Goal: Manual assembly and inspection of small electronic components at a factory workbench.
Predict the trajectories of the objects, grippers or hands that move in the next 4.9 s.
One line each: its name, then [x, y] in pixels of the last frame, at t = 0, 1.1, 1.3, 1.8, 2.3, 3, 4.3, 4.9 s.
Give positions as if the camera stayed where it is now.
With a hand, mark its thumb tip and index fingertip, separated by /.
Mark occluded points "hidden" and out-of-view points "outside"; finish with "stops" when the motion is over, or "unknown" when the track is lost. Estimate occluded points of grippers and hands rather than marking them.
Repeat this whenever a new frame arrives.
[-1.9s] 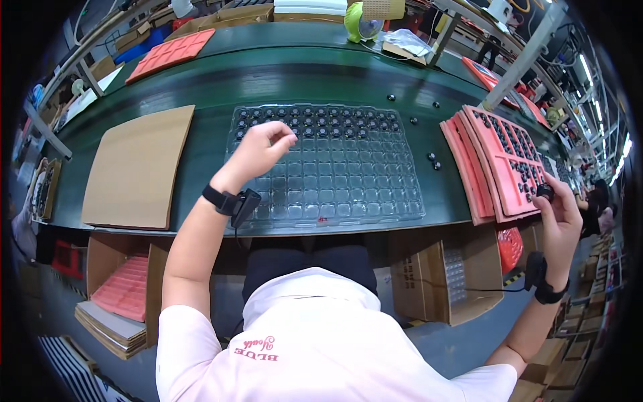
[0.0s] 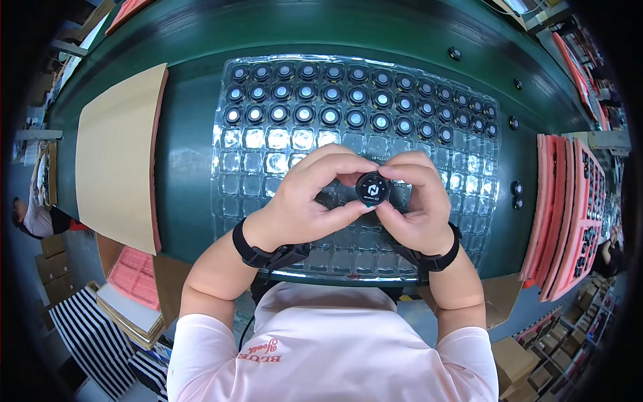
round black electronic module: [373, 189] [373, 190] [373, 194] [377, 192] [366, 195] [364, 196] [462, 147] [463, 142]
round black electronic module: [518, 84] [518, 84] [518, 84] [518, 84] [518, 84] [518, 84] [518, 84] [443, 44]
left hand: [363, 206]/[374, 166] [359, 202]/[372, 175] [357, 202]/[366, 181] [358, 198]/[367, 179] [351, 207]/[369, 178] [354, 207]/[369, 180] [353, 158]/[360, 158] [361, 164]/[365, 162]
right hand: [374, 198]/[380, 168] [371, 200]/[378, 182] [371, 200]/[378, 183] [375, 200]/[381, 182] [373, 202]/[369, 185] [372, 202]/[367, 187] [467, 150]/[468, 146] [435, 43]/[431, 34]

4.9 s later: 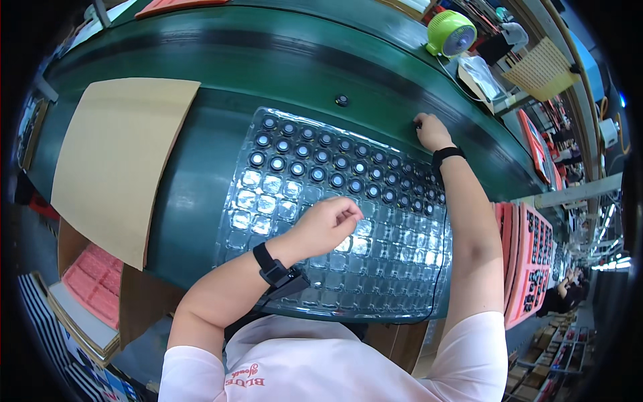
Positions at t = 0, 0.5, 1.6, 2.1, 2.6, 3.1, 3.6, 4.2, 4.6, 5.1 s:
round black electronic module: [342, 100] [328, 90] [360, 225] [352, 236] [355, 230] [354, 235] [349, 216] stops
round black electronic module: [418, 124] hidden [420, 247] [407, 236] [403, 233] [416, 229] [432, 224] [428, 222] [429, 222] [420, 227]
left hand: [356, 219]/[358, 217] [356, 217]/[358, 217] [359, 238]/[369, 219] [359, 248]/[369, 226] [352, 245]/[371, 226] [356, 248]/[372, 220] [351, 232]/[365, 200] [353, 234]/[364, 198] [355, 231]/[363, 199] [351, 229]/[362, 210]
right hand: [416, 126]/[414, 118] [328, 95]/[327, 88] [384, 226]/[361, 215] [380, 236]/[355, 222] [356, 250]/[362, 220] [356, 247]/[367, 218] [371, 236]/[388, 205] [368, 236]/[385, 202] [373, 235]/[384, 204] [365, 238]/[376, 219]

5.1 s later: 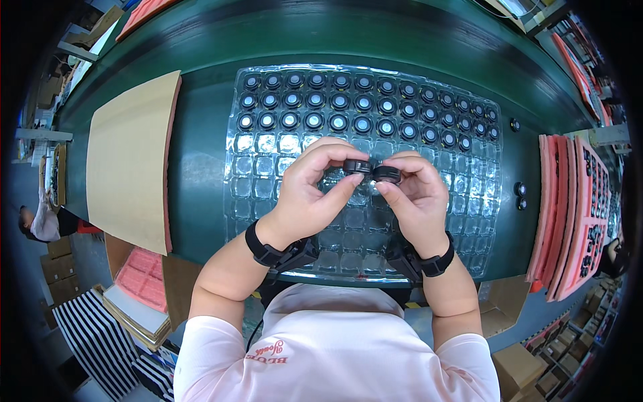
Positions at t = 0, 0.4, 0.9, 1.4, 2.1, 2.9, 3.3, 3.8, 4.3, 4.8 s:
round black electronic module: [358, 167] [359, 171] [359, 175] [357, 175] [358, 176] [355, 179] [354, 167] [234, 147] [242, 150] [241, 141]
round black electronic module: [387, 175] [391, 176] [389, 178] [389, 181] [389, 181] [381, 185] [384, 171] [376, 157] [376, 188] [486, 150]
left hand: [356, 181]/[363, 155] [359, 183]/[361, 162] [361, 188]/[362, 166] [362, 187]/[358, 165] [357, 188]/[363, 167] [358, 186]/[363, 169] [354, 176]/[359, 147] [235, 156]/[234, 142] [236, 155]/[239, 145] [241, 166]/[241, 141]
right hand: [377, 189]/[385, 164] [378, 186]/[382, 164] [377, 190]/[378, 166] [376, 195]/[386, 172] [382, 191]/[389, 167] [380, 187]/[380, 173] [385, 173]/[386, 157] [377, 162]/[375, 142] [386, 199]/[383, 179] [487, 157]/[488, 148]

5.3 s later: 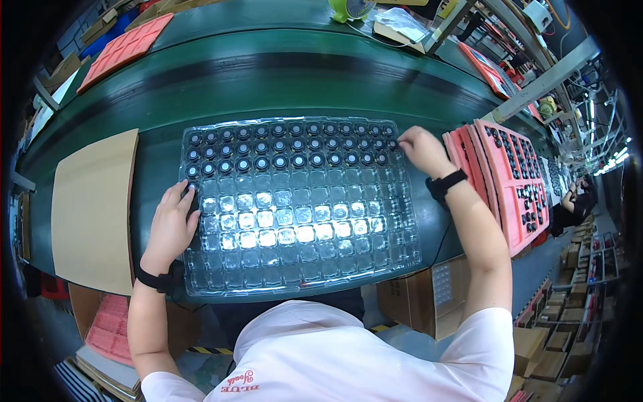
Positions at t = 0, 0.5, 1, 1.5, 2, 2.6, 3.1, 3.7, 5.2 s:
round black electronic module: [413, 131] [413, 130] [400, 171] [339, 289] [323, 278] [309, 270] [306, 276] [306, 276] [310, 268]
left hand: [193, 214]/[190, 190] [187, 242]/[183, 222] [229, 250]/[229, 231] [253, 299]/[256, 285] [286, 293]/[288, 272] [303, 287]/[307, 254] [295, 290]/[305, 261] [295, 287]/[303, 262] [294, 274]/[292, 249]
right hand: [404, 144]/[402, 142] [414, 132]/[413, 125] [396, 181]/[398, 170] [330, 295]/[338, 284] [315, 279]/[322, 269] [315, 270]/[309, 267] [316, 267]/[317, 260] [306, 262]/[312, 272] [311, 274]/[309, 260]

